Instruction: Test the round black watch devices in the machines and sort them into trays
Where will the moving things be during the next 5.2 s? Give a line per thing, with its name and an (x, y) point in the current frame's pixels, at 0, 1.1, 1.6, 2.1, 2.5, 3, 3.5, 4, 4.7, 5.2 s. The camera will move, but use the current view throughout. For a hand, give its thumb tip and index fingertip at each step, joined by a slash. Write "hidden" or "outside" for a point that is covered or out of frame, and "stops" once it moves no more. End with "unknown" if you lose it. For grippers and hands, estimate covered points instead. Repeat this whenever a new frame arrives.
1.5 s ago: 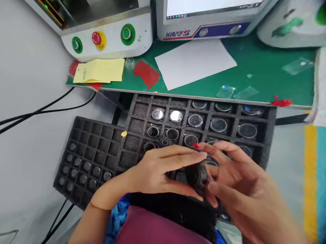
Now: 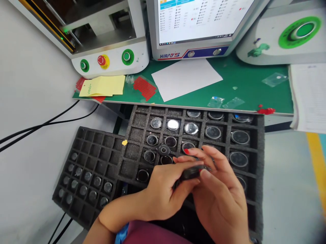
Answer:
round black watch: (194, 172) (193, 184) (197, 190) (193, 188) (144, 146) stops
round black watch: (164, 150) (164, 150) (164, 150) (164, 150) (164, 150) (164, 149) (182, 168) (190, 173) (191, 176) (190, 179)
left hand: (197, 181)/(207, 167) (188, 165)/(196, 182) (191, 171)/(197, 183) (187, 170)/(192, 182) (146, 143)/(145, 139) (165, 153)/(165, 145) (191, 183)/(189, 160) (198, 201)/(199, 156) (195, 194)/(207, 160) (193, 197)/(207, 161)
right hand: (201, 166)/(205, 150) (188, 190)/(235, 180) (190, 207)/(231, 181) (194, 198)/(227, 174) (214, 155)/(230, 155) (202, 158)/(213, 155) (188, 170)/(200, 149) (206, 174)/(215, 160) (196, 178)/(205, 159) (195, 183)/(196, 153)

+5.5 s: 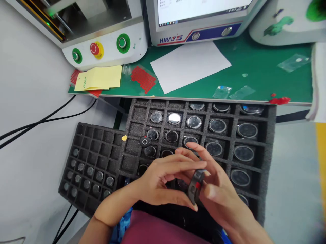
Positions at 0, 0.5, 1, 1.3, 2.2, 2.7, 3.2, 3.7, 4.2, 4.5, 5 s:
round black watch: (145, 142) (145, 142) (145, 142) (145, 142) (145, 142) (145, 142) (145, 142) (144, 141) (138, 106) (168, 60) (171, 63)
round black watch: (196, 186) (197, 185) (195, 188) (197, 194) (200, 213) (187, 201) (191, 174) (201, 165) (218, 58) (205, 55) (206, 61)
left hand: (203, 218)/(212, 162) (193, 179)/(197, 185) (193, 178)/(192, 184) (193, 176)/(194, 182) (184, 174)/(211, 198) (179, 175)/(195, 197) (165, 154)/(168, 147) (142, 149)/(146, 138) (139, 111)/(142, 101) (171, 49)/(173, 60) (161, 56)/(157, 54)
right hand: (207, 184)/(190, 145) (195, 192)/(231, 185) (192, 190)/(220, 185) (197, 200)/(222, 178) (193, 226)/(225, 203) (184, 211)/(218, 192) (188, 184)/(215, 173) (198, 175)/(233, 169) (211, 65)/(219, 51) (200, 55)/(204, 45) (199, 54)/(203, 54)

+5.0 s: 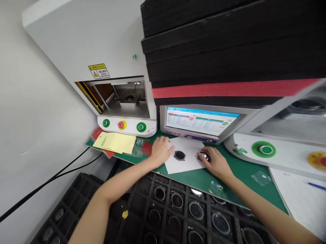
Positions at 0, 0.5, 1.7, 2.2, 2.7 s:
round black watch: (205, 157) (202, 154) (197, 150) stops
round black watch: (130, 98) (130, 96) (145, 149) hidden hidden
round black watch: (307, 104) hidden (309, 92) (291, 90) (322, 82)
left hand: (172, 146)/(170, 145) (134, 96)/(131, 95) (147, 149)/(148, 143) unknown
right hand: (199, 153)/(201, 151) (197, 152)/(200, 148) (314, 94)/(318, 91) (298, 79)/(302, 75) (319, 71)/(324, 64)

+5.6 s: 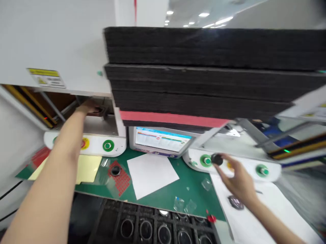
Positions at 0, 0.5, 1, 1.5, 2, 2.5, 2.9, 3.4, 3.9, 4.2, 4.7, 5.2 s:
round black watch: (218, 159) (225, 126) (228, 126) (229, 126) (229, 126) hidden hidden hidden hidden hidden hidden hidden
round black watch: (235, 202) (235, 202) (235, 202) (235, 202) (235, 202) (241, 203) outside outside outside outside outside outside
right hand: (212, 161)/(216, 154) (227, 116)/(226, 116) (216, 128)/(219, 125) (151, 157)/(154, 154) (185, 172)/(188, 169) (240, 199)/(236, 192) unknown

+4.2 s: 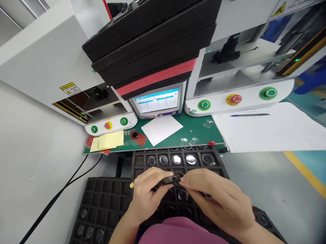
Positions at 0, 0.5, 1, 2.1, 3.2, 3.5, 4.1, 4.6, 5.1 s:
round black watch: (171, 180) (148, 165) (149, 168) (163, 164) (138, 170) (140, 201) (150, 165) (160, 164) (164, 154)
clear plastic film with blue tab: (184, 142) (184, 142) (185, 141) (174, 165) (140, 169) (142, 200) hidden hidden hidden
left hand: (171, 182)/(176, 176) (152, 165)/(150, 165) (154, 166)/(154, 168) (159, 162)/(164, 159) (137, 168)/(138, 172) (141, 196)/(139, 199) (152, 166)/(152, 161) (159, 169)/(162, 166) (161, 156)/(165, 155)
right hand: (188, 184)/(178, 192) (182, 136)/(182, 131) (181, 135)/(180, 130) (175, 165)/(183, 159) (192, 163)/(203, 158) (209, 180)/(218, 174) (204, 192)/(212, 187) (194, 189)/(197, 187) (195, 186)/(197, 183)

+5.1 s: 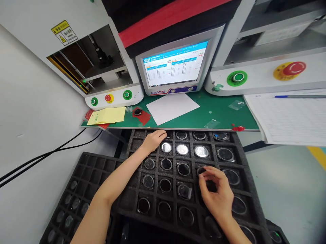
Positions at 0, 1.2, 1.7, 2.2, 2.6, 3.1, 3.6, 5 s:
round black watch: (138, 111) (138, 111) (138, 111) (138, 111) (138, 111) (137, 113) (155, 139) (190, 172)
round black watch: (166, 135) (65, 197) (65, 197) (65, 197) (65, 197) hidden hidden hidden
black foam tray of watches: (184, 180) (180, 181) (128, 218) (82, 229) (96, 204) stops
left hand: (162, 137)/(168, 137) (130, 161)/(132, 164) (66, 208)/(75, 207) outside (68, 203)/(59, 200) (144, 112)/(144, 109) (162, 132)/(160, 127) (182, 167)/(197, 158)

